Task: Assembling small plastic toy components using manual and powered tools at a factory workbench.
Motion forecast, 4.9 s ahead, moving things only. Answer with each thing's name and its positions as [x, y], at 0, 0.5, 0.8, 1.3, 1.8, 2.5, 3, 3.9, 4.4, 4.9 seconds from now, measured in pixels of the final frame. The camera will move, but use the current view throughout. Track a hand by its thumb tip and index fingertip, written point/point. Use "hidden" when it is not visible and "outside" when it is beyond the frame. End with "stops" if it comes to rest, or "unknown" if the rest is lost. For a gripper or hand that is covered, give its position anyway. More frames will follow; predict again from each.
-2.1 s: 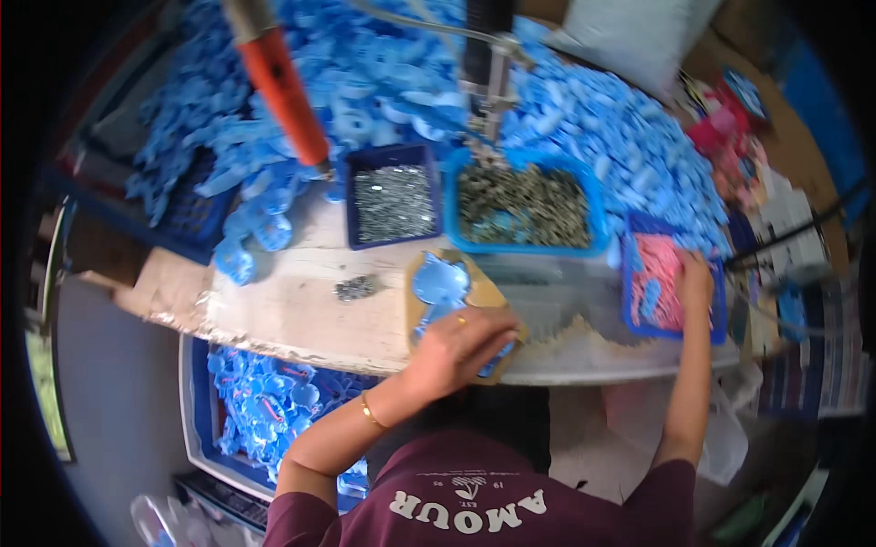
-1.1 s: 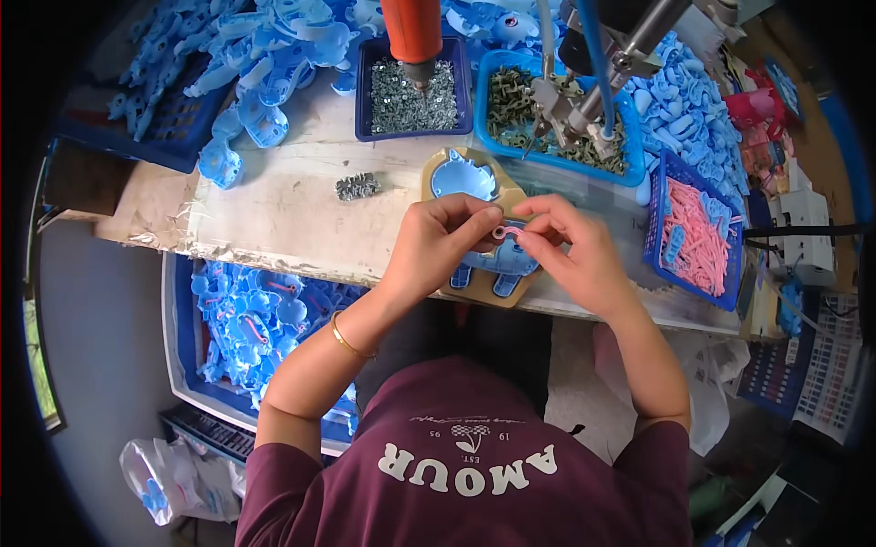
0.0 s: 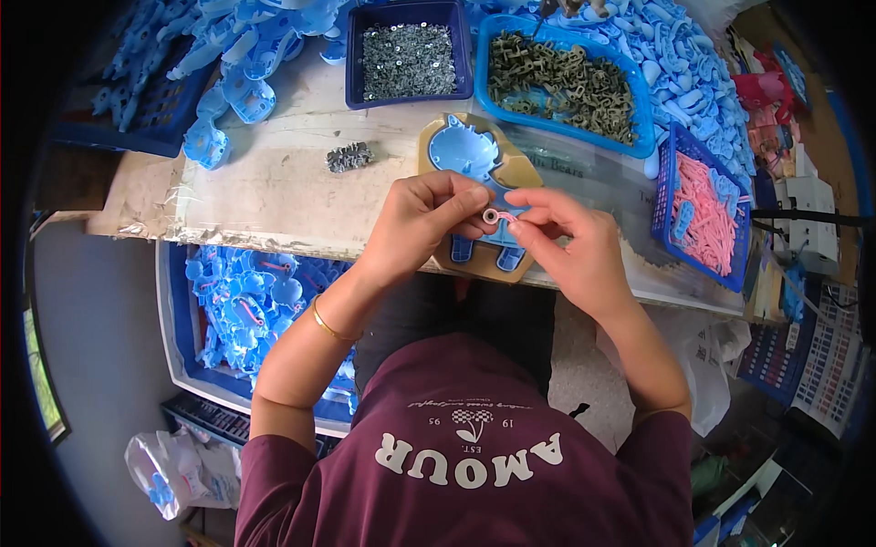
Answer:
orange electric screwdriver: hidden hidden hidden hidden hidden outside outside [599, 42] [651, 97] [640, 115]
pink plastic lever: [502, 216] [482, 214] [470, 211] [500, 217] [491, 209] [501, 218] stops
small olive plastic clip: [487, 211] [473, 204] [463, 201] hidden hidden hidden hidden hidden hidden hidden
left hand: [480, 189]/[489, 197] [430, 163]/[437, 153] [436, 191]/[441, 175] [458, 244]/[471, 216] [455, 237]/[468, 209] [411, 72]/[400, 66] [398, 76]/[404, 72] [498, 195]/[485, 176] [512, 234]/[507, 206] [507, 240]/[504, 217]
right hand: [516, 226]/[516, 204] [488, 218]/[492, 207] [480, 216]/[482, 208] [511, 223]/[515, 214] [514, 222]/[521, 217] [347, 3]/outside [407, 21]/outside [484, 64]/[483, 33] [547, 133]/[546, 100] [546, 143]/[550, 127]

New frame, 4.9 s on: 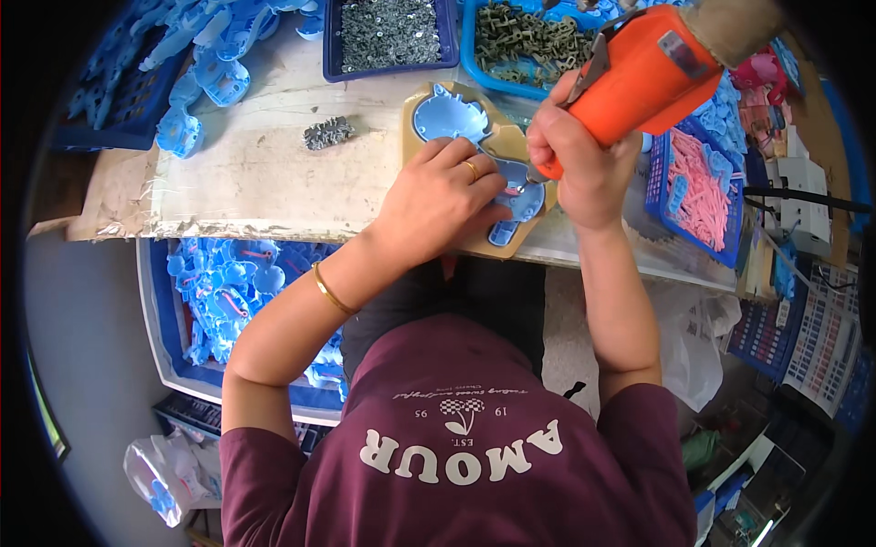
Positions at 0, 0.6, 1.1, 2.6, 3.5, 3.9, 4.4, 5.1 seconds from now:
orange electric screwdriver: [637, 85] [558, 16] outside stops
black and silver pneumatic screwdriver: hidden hidden hidden [605, 8] outside stops
small blue toy leg: hidden hidden hidden hidden hidden [615, 175] [565, 189] [512, 197]
tan molded assembly jig: [476, 172] [476, 172] [476, 172] [476, 172] [476, 172] [476, 172] [473, 160] [463, 159]
left hand: [497, 214]/[494, 190] [474, 209]/[479, 185] [460, 224]/[473, 189] [443, 230]/[444, 213] [408, 263]/[423, 228] [570, 238]/[611, 208] [533, 246]/[565, 220] [491, 254]/[517, 227]
right hand: [542, 108]/[546, 92] [540, 26]/outside unknown

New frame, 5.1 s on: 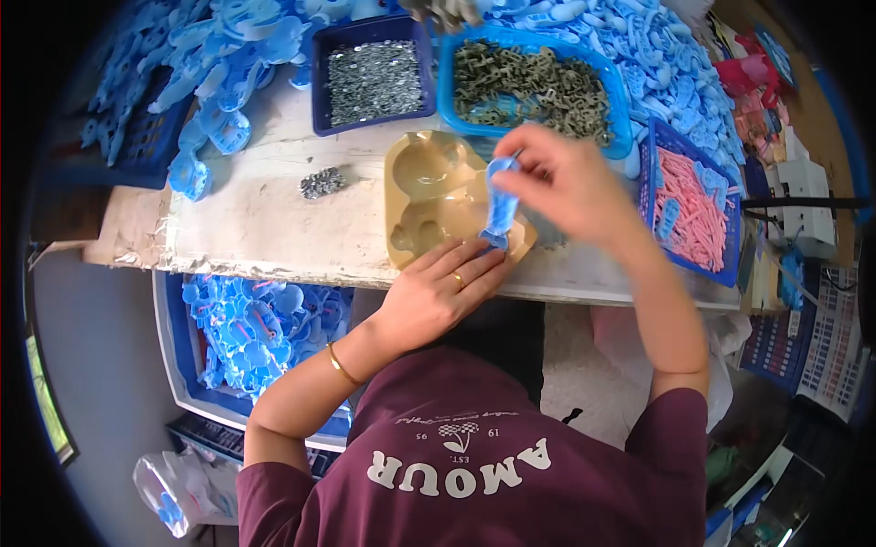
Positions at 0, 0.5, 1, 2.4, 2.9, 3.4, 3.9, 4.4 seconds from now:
blue animal-shaped toy shell: [190, 161] [190, 161] [218, 200] [460, 208] [459, 211] [457, 209] stops
small olive plastic clip: hidden hidden hidden hidden hidden hidden [515, 211] [500, 224]
small blue toy leg: [495, 241] [487, 275] stops
small blue toy leg: [501, 194] [438, 246] [438, 268] stops
left hand: [481, 294]/[504, 268] [285, 203]/[274, 183] [270, 222]/[257, 213] [460, 262]/[462, 196] [467, 259]/[469, 195] [465, 261]/[465, 196] [498, 207]/[507, 190] [492, 219]/[495, 207]
right hand: [504, 180]/[504, 161] [449, 219]/[456, 205] [423, 205]/[421, 194] [501, 265]/[501, 195] [509, 248]/[509, 201] [549, 104]/[546, 97] [521, 212]/[503, 194] [697, 229]/[692, 214]

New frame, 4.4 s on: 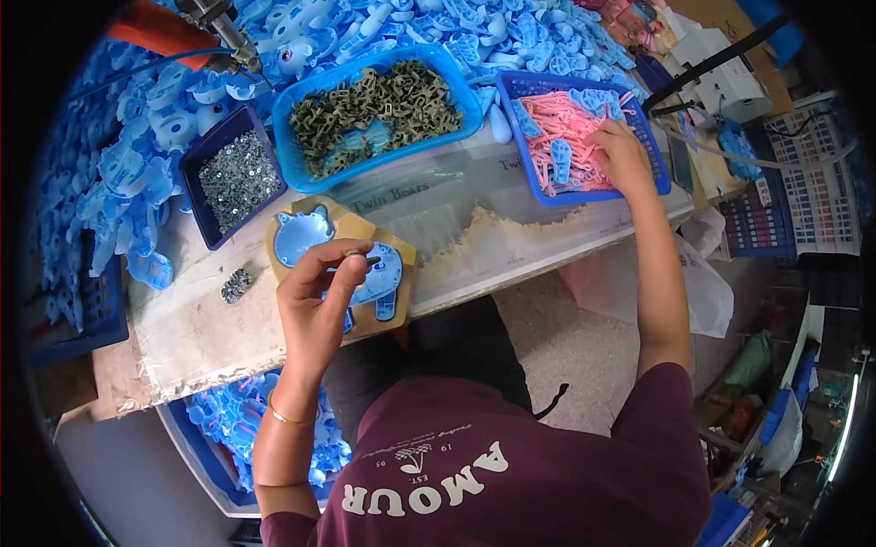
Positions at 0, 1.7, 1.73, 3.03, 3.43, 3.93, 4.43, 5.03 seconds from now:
orange electric screwdriver: [164, 34] [164, 34] [164, 34] [164, 34] [164, 34] [216, 36] [148, 136] [165, 148]
pink plastic lever: hidden [336, 283] [335, 284] [353, 272] [336, 282] [307, 299] stops
small olive plastic clip: [368, 260] [339, 271] [337, 273] hidden hidden hidden hidden hidden
left hand: [356, 261]/[359, 247] [294, 255]/[305, 250] [286, 255]/[294, 251] [347, 311]/[341, 276] [347, 306]/[336, 281] [314, 264]/[304, 259] [265, 188]/[260, 181] [254, 183]/[250, 180]
right hand: [603, 153]/[591, 141] [361, 276]/[353, 266] [359, 278]/[353, 269] [384, 268]/[392, 261] [246, 284]/[212, 232] [201, 47]/outside [110, 121]/[91, 110] [108, 204]/[110, 170]

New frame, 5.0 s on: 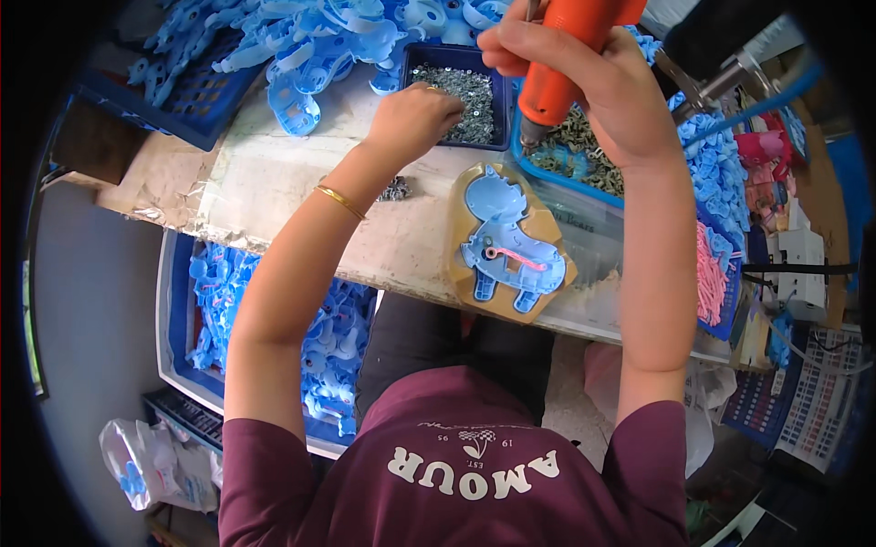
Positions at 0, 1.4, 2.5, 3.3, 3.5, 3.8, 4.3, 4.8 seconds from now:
orange electric screwdriver: [565, 55] [621, 126] [642, 185] [455, 60] stops
black and silver pneumatic screwdriver: [719, 62] [719, 62] [719, 62] [719, 62] [629, 85] [631, 189] [610, 187] [645, 234]
left hand: [459, 118]/[455, 113] [515, 244]/[520, 232] [520, 287]/[525, 267] [487, 288]/[505, 266] [489, 289]/[507, 264] [494, 289]/[515, 259] [494, 286]/[506, 258] [492, 271]/[490, 243]
right hand: [523, 28]/[519, 3] [542, 140]/[534, 109] [566, 216]/[575, 205] [757, 44]/[747, 16] unknown

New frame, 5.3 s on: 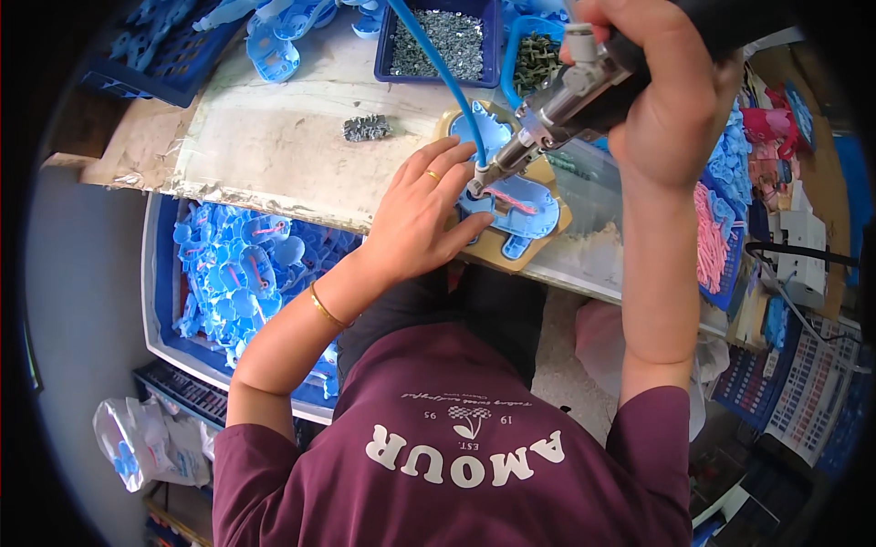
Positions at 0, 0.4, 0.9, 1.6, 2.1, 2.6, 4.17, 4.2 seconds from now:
black and silver pneumatic screwdriver: [595, 82] [557, 94] [656, 99] [528, 72] [550, 71] [599, 70] outside outside
left hand: [480, 217]/[477, 168] [477, 220]/[472, 175] [480, 228]/[479, 213] [460, 235]/[480, 221] [482, 231]/[480, 207] [495, 204]/[484, 194] [227, 279]/[219, 236] [244, 275]/[239, 229]
right hand: outside [627, 21]/outside unknown

